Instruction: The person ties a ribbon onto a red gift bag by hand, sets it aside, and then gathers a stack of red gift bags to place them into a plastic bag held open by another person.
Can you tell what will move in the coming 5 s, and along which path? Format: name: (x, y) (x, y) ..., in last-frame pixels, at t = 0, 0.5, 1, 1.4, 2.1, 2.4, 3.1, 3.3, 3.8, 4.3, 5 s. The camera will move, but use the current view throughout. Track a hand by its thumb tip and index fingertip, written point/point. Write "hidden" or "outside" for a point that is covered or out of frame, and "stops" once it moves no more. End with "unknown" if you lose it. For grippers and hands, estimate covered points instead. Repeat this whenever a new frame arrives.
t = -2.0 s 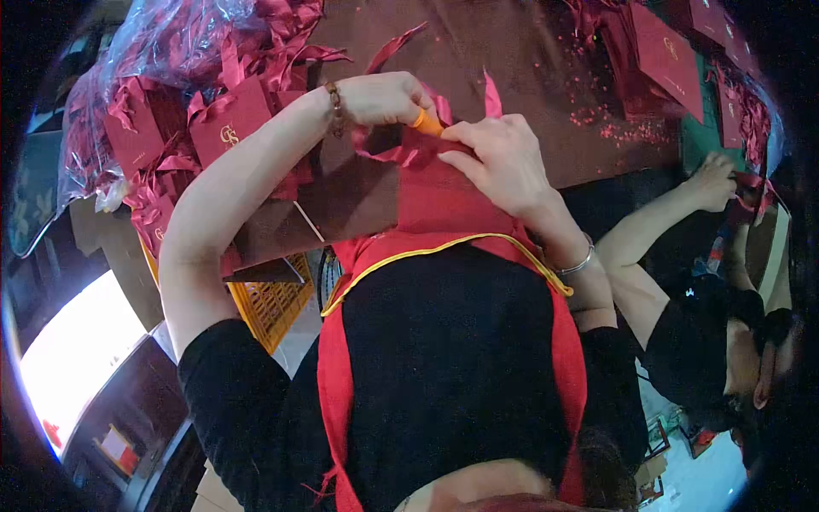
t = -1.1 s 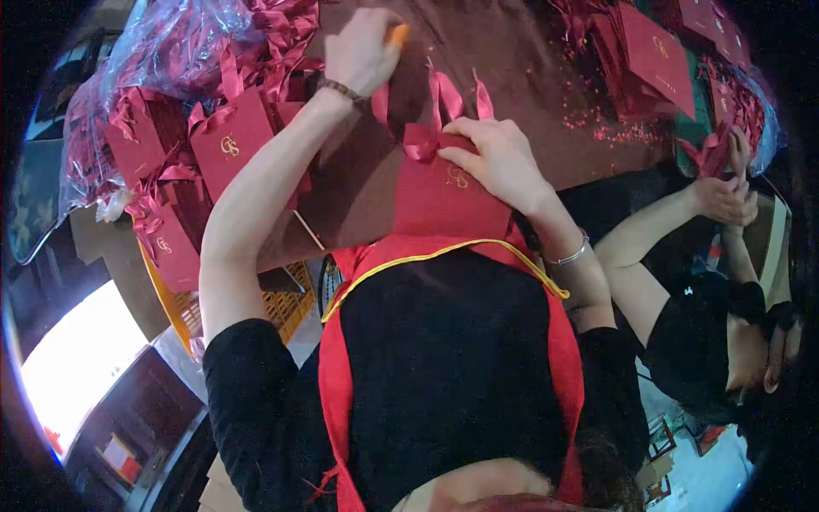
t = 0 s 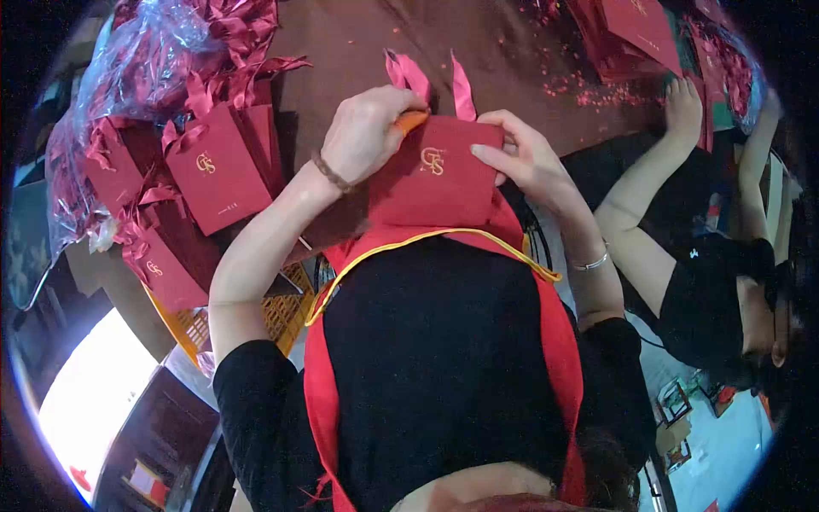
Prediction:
red gift bag with gold logo: (434, 170) (432, 166) (437, 169) (441, 170) (432, 164) (426, 168) (418, 182) (421, 183) (431, 179) (440, 166) (432, 169)
red satin ribbon: (399, 70) (393, 76) (397, 75) (398, 74) (398, 68) (381, 76) (399, 198) (402, 196) (407, 186) (434, 150) (432, 149)
left hand: (416, 117)/(418, 102) (445, 138)/(448, 125) (446, 137)/(448, 127) (450, 143)/(449, 135) (452, 134)/(458, 112) (449, 134)/(448, 103) (443, 126)/(431, 122) (442, 126)/(431, 127) (452, 122)/(446, 118) (423, 24)/(429, 34) (427, 59)/(426, 45)
right hand: (477, 154)/(472, 134) (465, 138)/(463, 119) (466, 150)/(469, 126) (469, 151)/(470, 120) (468, 141)/(466, 118) (467, 142)/(458, 122) (464, 154)/(459, 132) (468, 155)/(464, 137) (476, 152)/(473, 137) (489, 151)/(487, 131) (482, 149)/(478, 130)

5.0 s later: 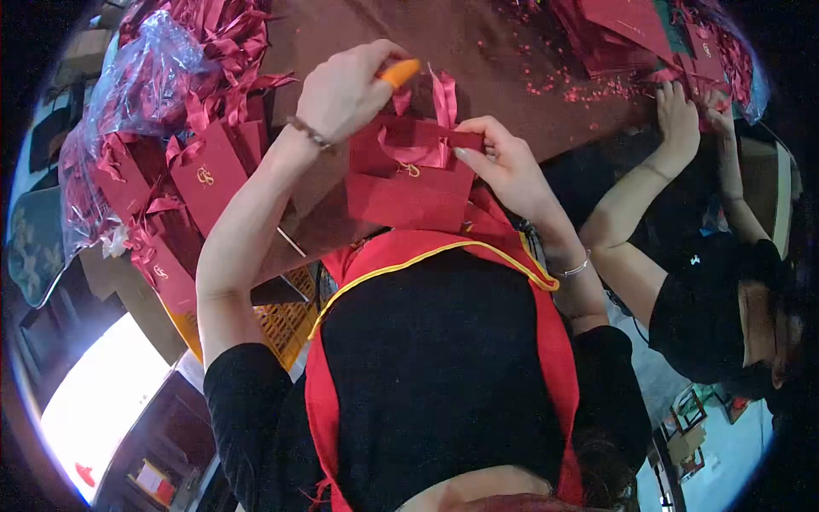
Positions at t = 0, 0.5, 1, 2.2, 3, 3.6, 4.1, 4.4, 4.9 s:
red gift bag with gold logo: (412, 175) (423, 174) (418, 178) (416, 153) (261, 139) (207, 175) (207, 161) (213, 160) (200, 160)
red satin ribbon: (409, 156) (421, 157) (413, 161) (425, 106) (236, 89) (180, 123) (179, 129) (180, 135) hidden
left hand: (398, 68)/(400, 54) (395, 68)/(407, 65) (427, 96)/(437, 76) (377, 108)/(366, 77) (230, 214)/(198, 158) (248, 164)/(218, 134) (217, 154)/(195, 141) (214, 162)/(196, 146) outside
right hand: (461, 153)/(457, 135) (474, 149)/(468, 133) (464, 154)/(458, 138) (457, 148)/(469, 106) (450, 89)/(452, 68) (413, 129)/(412, 120) (277, 161)/(284, 137) (232, 173)/(236, 150) (374, 5)/outside

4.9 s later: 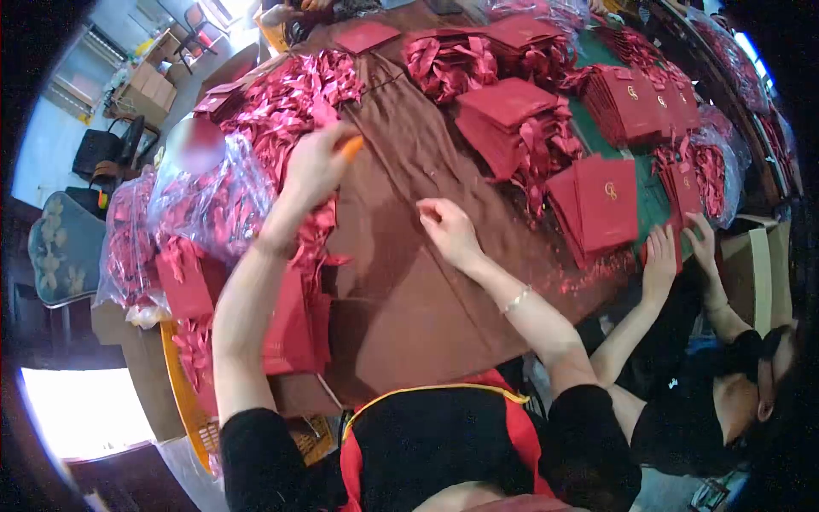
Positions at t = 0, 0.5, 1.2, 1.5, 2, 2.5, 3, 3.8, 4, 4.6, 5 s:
red gift bag with gold logo: (366, 36) (370, 33) (370, 18) (383, 112) (440, 270) (442, 287) (442, 317) (445, 340) stops
red satin ribbon: hidden hidden hidden hidden hidden (324, 124) (364, 244) (374, 267) stops
left hand: (357, 142)/(355, 130) (366, 49)/(356, 35) (330, 44)/(336, 37) (325, 117)/(335, 111) (339, 141)/(348, 128) (276, 79)/(282, 62) (401, 297)/(405, 290) (431, 312)/(430, 307) stops
right hand: (425, 217)/(424, 207) (424, 220)/(421, 215) (423, 219)/(422, 216) (489, 177)/(470, 177) (472, 288)/(488, 251) (465, 278)/(474, 242) (445, 305)/(449, 273) (452, 309)/(452, 294) (452, 310)/(451, 297) (455, 314)/(452, 298) (453, 317)/(449, 303)

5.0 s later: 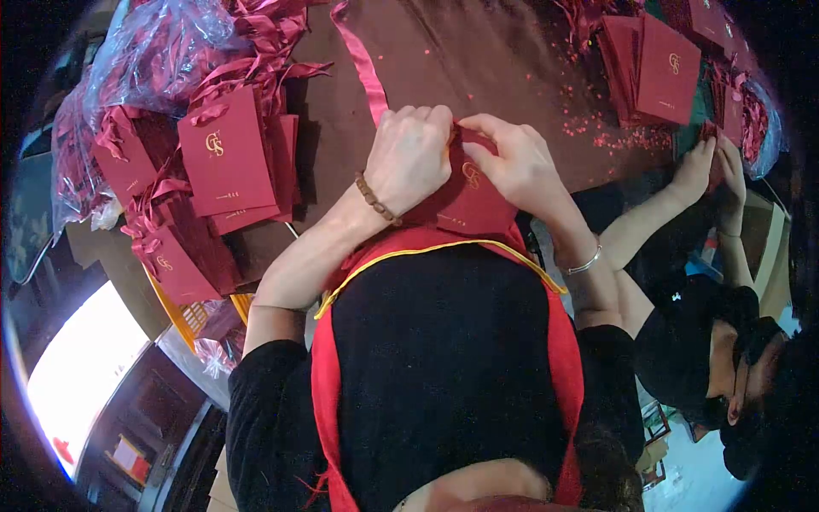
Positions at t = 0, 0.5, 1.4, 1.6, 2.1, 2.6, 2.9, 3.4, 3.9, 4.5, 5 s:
red gift bag with gold logo: (465, 180) (465, 188) (456, 191) (454, 196) (453, 195) (464, 185) (460, 186) (455, 187) stops
red satin ribbon: (367, 74) (371, 78) (367, 74) (385, 136) (393, 168) (406, 155) (408, 154) (458, 90) (441, 96) stops
left hand: (440, 135)/(438, 130) (446, 149)/(448, 137) (432, 124)/(429, 119) (436, 138)/(433, 139) (453, 57)/(453, 62) (375, 79)/(368, 64) (386, 96)/(386, 79) (451, 129)/(456, 115) (460, 145)/(466, 135) (470, 168)/(462, 161) (469, 160)/(459, 152)
right hand: (471, 145)/(465, 125) (474, 147)/(468, 128) (459, 159)/(466, 142) (454, 167)/(460, 151) (452, 169)/(454, 152) (499, 176)/(513, 154) (495, 172)/(505, 153) (485, 162)/(495, 141) (498, 172)/(503, 152) (493, 173)/(498, 154) (492, 170)/(492, 148)

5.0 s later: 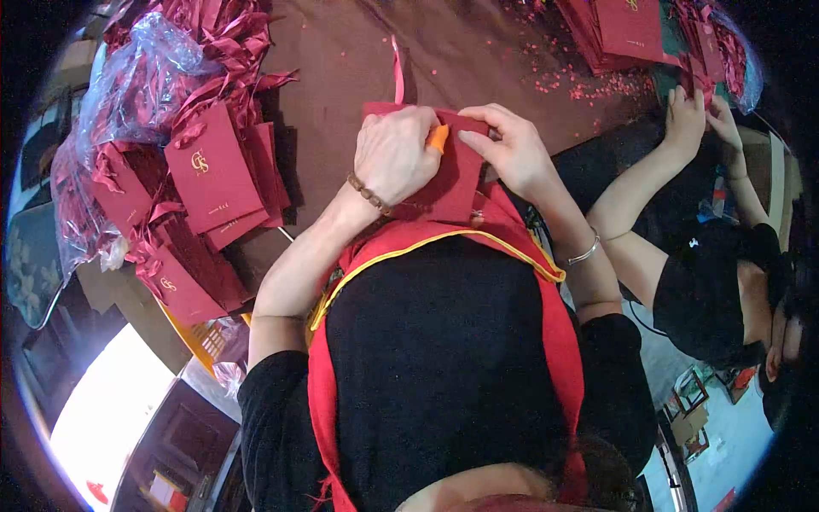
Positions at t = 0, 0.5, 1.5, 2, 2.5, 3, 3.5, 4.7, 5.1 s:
red gift bag with gold logo: (427, 165) (428, 166) (423, 165) (422, 165) (420, 165) (414, 169) (407, 181) (400, 179) (425, 126)
red satin ribbon: (399, 79) (401, 72) (393, 82) (391, 82) (390, 81) (358, 75) (387, 186) (410, 129) (488, 34)
left hand: (440, 130)/(429, 125) (439, 119)/(431, 117) (434, 134)/(431, 131) (433, 133)/(426, 131) (442, 129)/(436, 127) (426, 130)/(424, 116) (429, 127)/(422, 124) (437, 10)/(436, 16) (436, 51)/(439, 27)
right hand: (465, 136)/(463, 116) (467, 144)/(462, 125) (461, 131)/(454, 120) (462, 135)/(459, 123) (465, 137)/(462, 125) (453, 139)/(448, 122) (450, 148)/(448, 135) (450, 149)/(450, 129) (491, 86)/(495, 64)

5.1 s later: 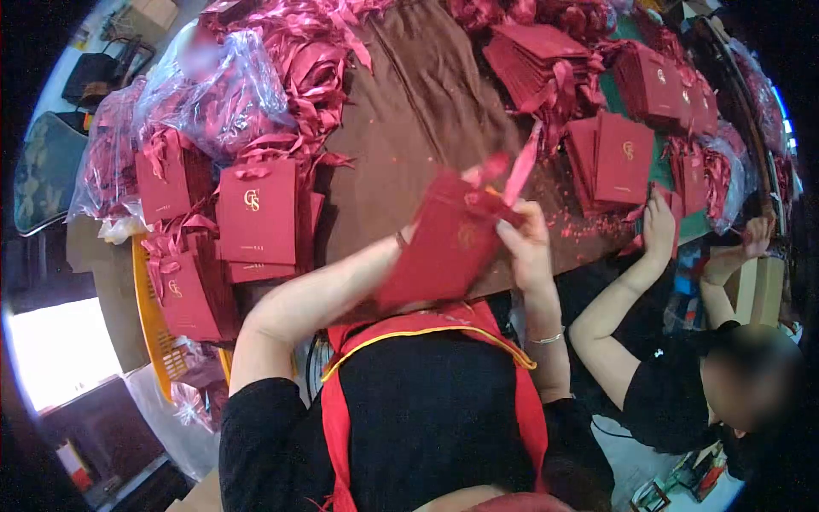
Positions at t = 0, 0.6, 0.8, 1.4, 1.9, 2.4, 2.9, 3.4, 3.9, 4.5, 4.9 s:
red gift bag with gold logo: (448, 241) (455, 241) (446, 241) (443, 243) (429, 263) (429, 266) (430, 269) (432, 273) (429, 271) (434, 274) (437, 281)
red satin ribbon: (512, 179) (480, 172) (472, 172) (465, 171) (456, 194) (450, 196) (453, 200) (456, 202) stops
red satin ribbon: hidden hidden hidden (401, 37) (427, 190) (405, 202) (413, 200) (410, 203) stops
left hand: (472, 185)/(478, 163) (389, 87)/(403, 75) (365, 71)/(381, 58) (393, 18)/(404, 8) (407, 216)/(411, 205) (417, 236)/(417, 227) (421, 234)/(416, 230) (426, 240)/(422, 234) (421, 239)/(415, 235) (427, 243)/(422, 240) (434, 245)/(429, 245)
right hand: (504, 221)/(511, 204) (482, 232)/(499, 206) (472, 224)/(482, 207) (441, 226)/(455, 187) (448, 238)/(446, 216) (438, 244)/(437, 221) (441, 241)/(441, 222) (442, 246)/(440, 227) (442, 241)/(436, 229) (445, 244)/(444, 228) (444, 249)/(442, 231)

